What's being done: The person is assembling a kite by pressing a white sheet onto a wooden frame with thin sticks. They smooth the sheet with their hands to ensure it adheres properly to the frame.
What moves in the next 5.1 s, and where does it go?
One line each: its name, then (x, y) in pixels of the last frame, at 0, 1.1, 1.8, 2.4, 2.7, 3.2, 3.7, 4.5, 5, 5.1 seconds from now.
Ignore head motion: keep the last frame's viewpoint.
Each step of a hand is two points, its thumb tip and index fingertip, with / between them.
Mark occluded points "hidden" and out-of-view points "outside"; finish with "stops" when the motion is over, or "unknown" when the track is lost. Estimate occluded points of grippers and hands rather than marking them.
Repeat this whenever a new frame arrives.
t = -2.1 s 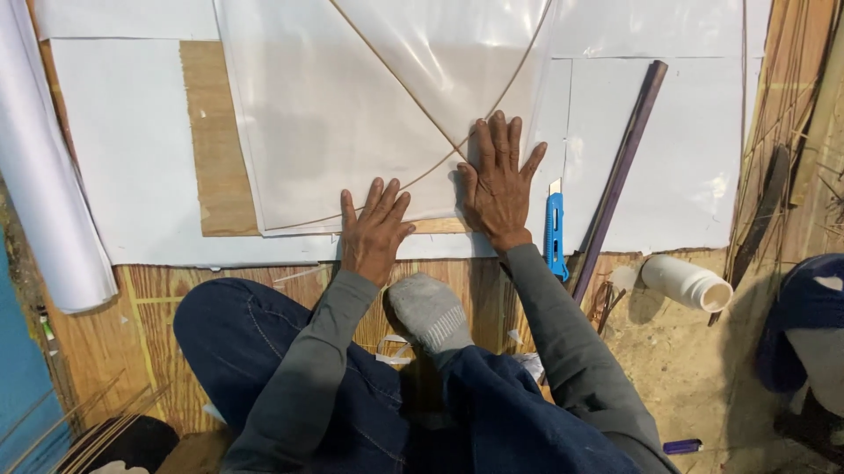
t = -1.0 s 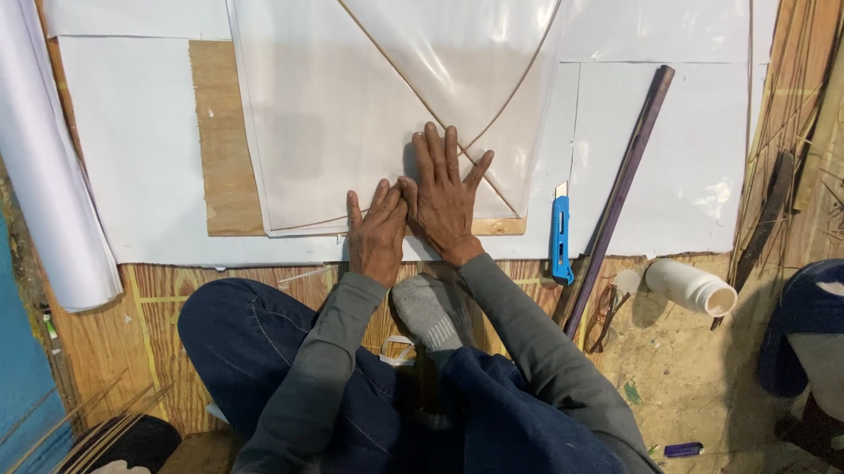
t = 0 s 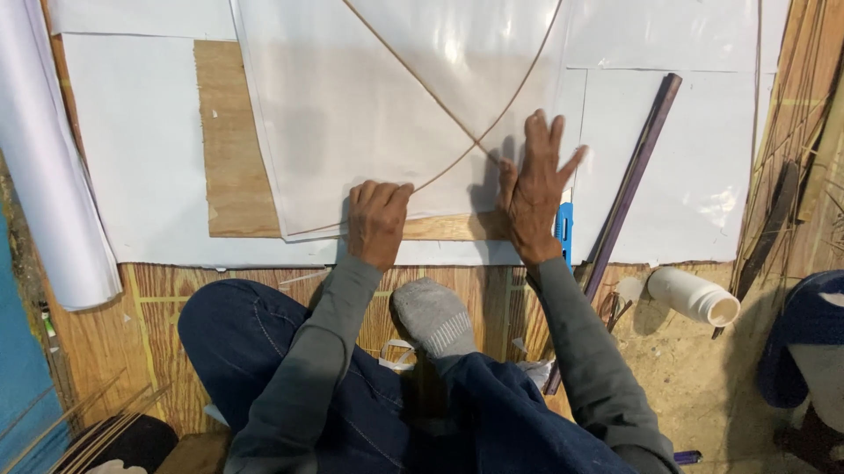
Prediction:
translucent white kite with stick frame: (406, 79) (414, 67) (409, 42) stops
left hand: (406, 198)/(410, 187) (401, 208)/(402, 206) (394, 205)/(392, 204) (424, 266)/(390, 224) (404, 255)/(367, 220) (393, 255)/(370, 225) (350, 249)/(349, 228) (234, 287)/(220, 269) (279, 258)/(252, 237) (289, 235)/(252, 208)
right hand: (503, 162)/(529, 118) (461, 203)/(445, 167) (384, 161)/(390, 115) (381, 161)/(389, 114) (379, 161)/(389, 113) (326, 179)/(330, 126) (318, 183)/(322, 127) (253, 230)/(242, 178) (301, 172)/(295, 120) (294, 185)/(288, 132)

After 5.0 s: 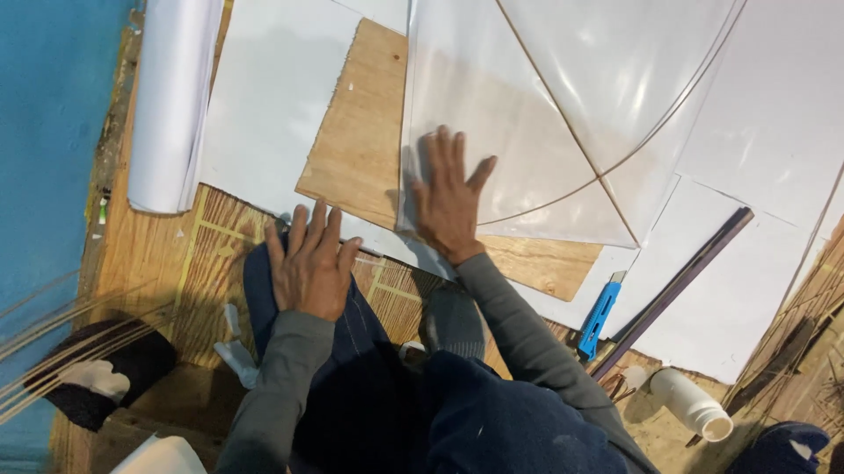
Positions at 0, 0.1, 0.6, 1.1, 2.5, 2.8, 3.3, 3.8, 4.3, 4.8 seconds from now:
translucent white kite with stick frame: (547, 86) (547, 86) (547, 86) (539, 89) (518, 87) stops
left hand: (359, 243)/(339, 213) (376, 227)/(353, 189) (417, 221)/(370, 178) (423, 230)/(368, 180) (478, 278)/(461, 223) (439, 258)/(404, 204) (410, 142)/(374, 104) (399, 131)/(365, 92) (401, 134)/(364, 95) (451, 166)/(427, 125)
right hand: (412, 176)/(426, 129) (397, 183)/(411, 135) (403, 195)/(413, 149) (561, 182)/(585, 138) (544, 209)/(577, 176) (545, 210)/(576, 176) (546, 211)/(577, 176) (550, 212)/(579, 177) (575, 226)/(612, 191) (489, 191)/(522, 161)

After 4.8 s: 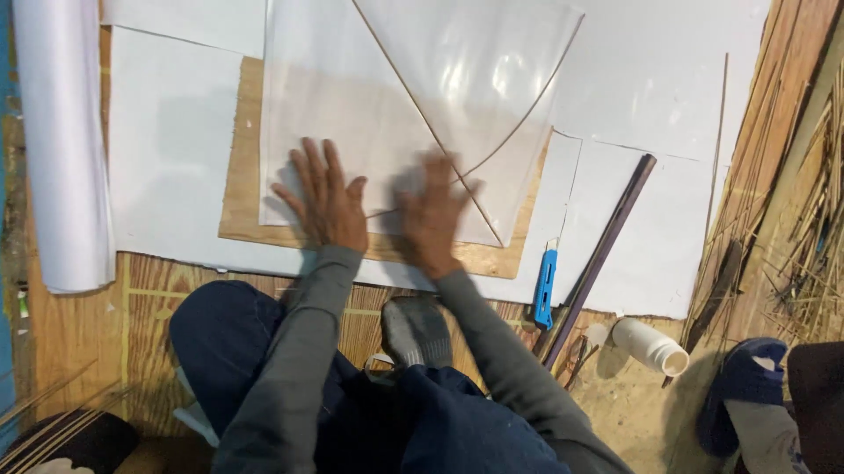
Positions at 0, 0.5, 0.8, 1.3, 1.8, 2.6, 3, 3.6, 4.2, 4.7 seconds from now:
translucent white kite with stick frame: (409, 92) (409, 92) (409, 92) (405, 74) (401, 71) (332, 60) (332, 65) (333, 71) (346, 81) (345, 85)
blue utility knife: (545, 286) (545, 286) (545, 286) (545, 286) (545, 286) (545, 286) (545, 286) (549, 271) (565, 276) (538, 231)
left hand: (365, 176)/(328, 142) (375, 174)/(339, 141) (371, 178)/(339, 145) (448, 193)/(444, 175) (425, 196)/(423, 199) (316, 184)/(328, 177) (452, 205)/(462, 185) (445, 210)/(459, 187) (442, 227)/(466, 204) (483, 202)/(478, 199)
right hand: (403, 191)/(425, 157) (448, 204)/(464, 167) (468, 205)/(486, 169) (454, 238)/(476, 204) (504, 232)/(530, 204) (525, 219)/(552, 198) (535, 239)/(565, 220) (534, 295)/(562, 273) (547, 301)/(581, 283) (526, 259)/(544, 233)

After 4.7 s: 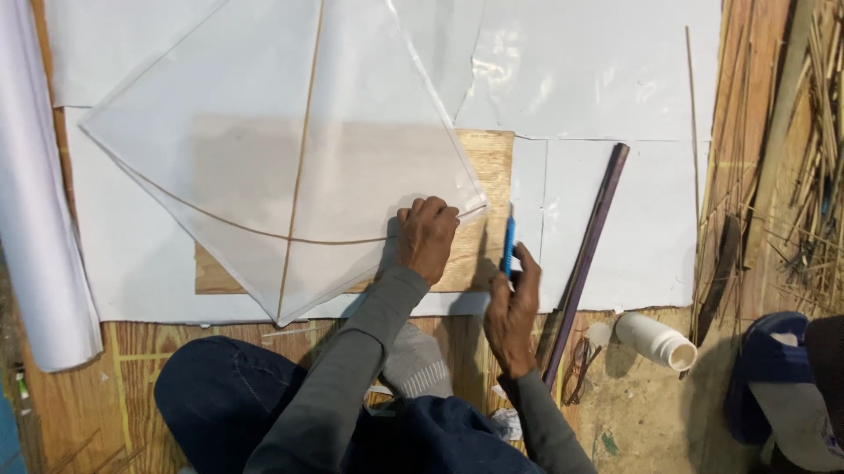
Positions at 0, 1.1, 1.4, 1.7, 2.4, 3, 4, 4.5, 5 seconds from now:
blue utility knife: (508, 249) (492, 242) (485, 281) (531, 283) stops
left hand: (458, 220)/(453, 218) (485, 199)/(471, 203) (479, 200)/(472, 202) (465, 211)/(458, 199) (274, 318)/(247, 315) (293, 300)/(287, 296) (291, 307)/(302, 303) (290, 296)/(291, 295) (362, 270)/(367, 267)
right hand: (505, 275)/(520, 245) (487, 269)/(503, 240) (483, 307)/(498, 281) (520, 307)/(536, 281) (475, 298)/(492, 267) (453, 278)/(470, 247) (448, 261)/(449, 233) (468, 242)/(461, 215) (450, 265)/(443, 237)

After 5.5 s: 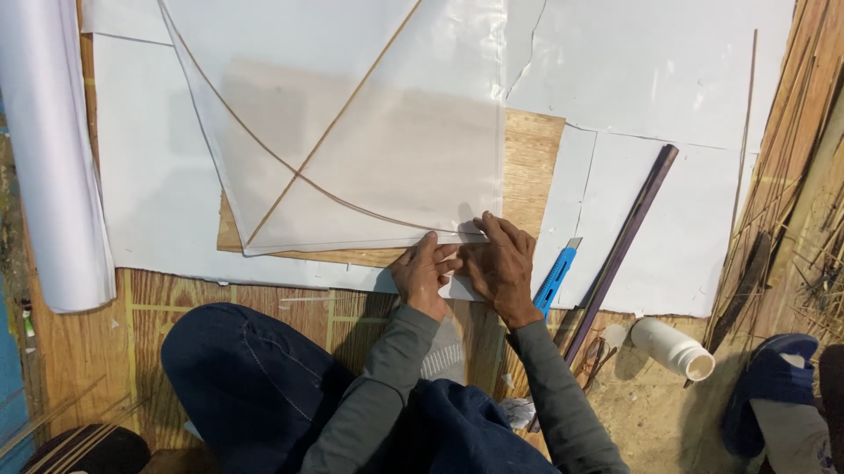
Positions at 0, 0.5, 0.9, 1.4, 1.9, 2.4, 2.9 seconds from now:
left hand: (434, 233)/(437, 240) (442, 244)/(445, 257) (458, 239)/(453, 236) (458, 239)/(448, 241) (456, 235)/(450, 240) (447, 238)/(445, 229) (410, 242)/(398, 247)
right hand: (469, 253)/(486, 214) (484, 242)/(480, 223) (487, 240)/(491, 217) (499, 237)/(515, 205) (498, 231)/(521, 198) (468, 187)/(486, 154) (466, 185)/(483, 153)

